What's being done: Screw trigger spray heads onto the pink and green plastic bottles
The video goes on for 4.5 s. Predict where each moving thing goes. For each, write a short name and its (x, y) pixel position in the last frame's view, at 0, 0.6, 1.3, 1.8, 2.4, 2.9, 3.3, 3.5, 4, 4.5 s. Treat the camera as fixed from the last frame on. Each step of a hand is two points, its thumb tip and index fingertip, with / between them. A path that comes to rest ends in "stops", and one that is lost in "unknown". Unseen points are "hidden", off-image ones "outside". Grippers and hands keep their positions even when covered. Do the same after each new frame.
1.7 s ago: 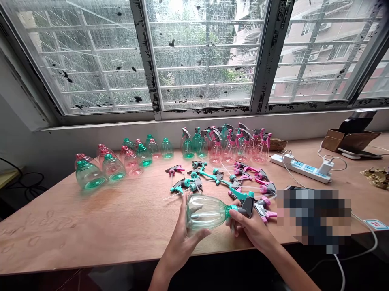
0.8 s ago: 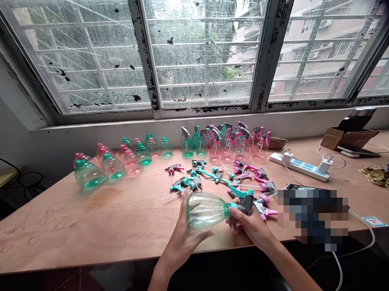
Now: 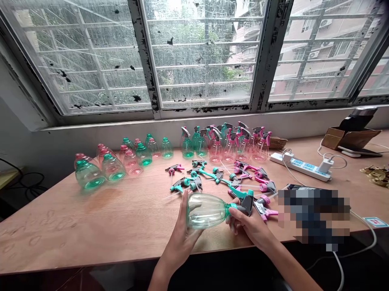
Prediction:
green and grey trigger spray head: (245, 205) (246, 204) (246, 204) (246, 204) (246, 205) (246, 204) (246, 203) (243, 205) (259, 213) (255, 213)
left hand: (204, 223)/(186, 191) (206, 227)/(185, 193) (207, 226)/(187, 191) (207, 226)/(187, 191) (205, 223)/(187, 191) (206, 224)/(188, 191) (207, 224)/(190, 191) (207, 227)/(186, 190) (212, 246)/(188, 198) (198, 240)/(188, 213)
right hand: (228, 207)/(231, 208) (228, 208)/(231, 209) (229, 207)/(232, 209) (229, 207)/(232, 209) (229, 207)/(231, 209) (229, 207)/(231, 209) (230, 206)/(232, 208) (229, 208)/(230, 211) (238, 220)/(238, 216) (239, 218)/(238, 225)

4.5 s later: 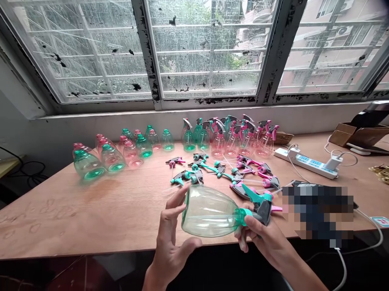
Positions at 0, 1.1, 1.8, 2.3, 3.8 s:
green plastic bottle: (210, 212) (214, 207) (202, 213) (213, 245) (203, 148)
green and grey trigger spray head: (260, 210) (257, 211) (255, 242) (258, 214) (203, 132)
left hand: (199, 236)/(189, 208) (193, 223)/(193, 201) (190, 233)/(183, 189) outside/(190, 220) (164, 154)/(162, 144)
right hand: (242, 214)/(241, 221) (241, 215)/(237, 234) (224, 242)/(230, 244) (247, 217)/(257, 256) (199, 138)/(201, 135)

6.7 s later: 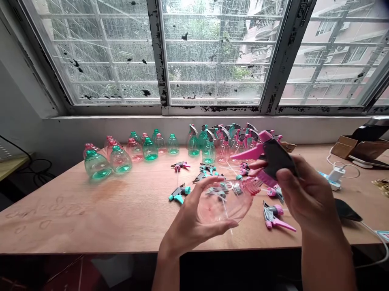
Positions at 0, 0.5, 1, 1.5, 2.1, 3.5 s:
pink plastic bottle: (224, 202) (208, 186) (200, 182) (192, 181) (194, 180) (199, 170)
pink and grey trigger spray head: hidden (269, 180) (261, 239) (258, 226) (265, 225) (266, 198)
left hand: (236, 228)/(221, 178) (215, 206)/(210, 177) (182, 184)/(186, 169) (194, 206)/(167, 163) (189, 202)/(171, 163) (191, 190)/(170, 161)

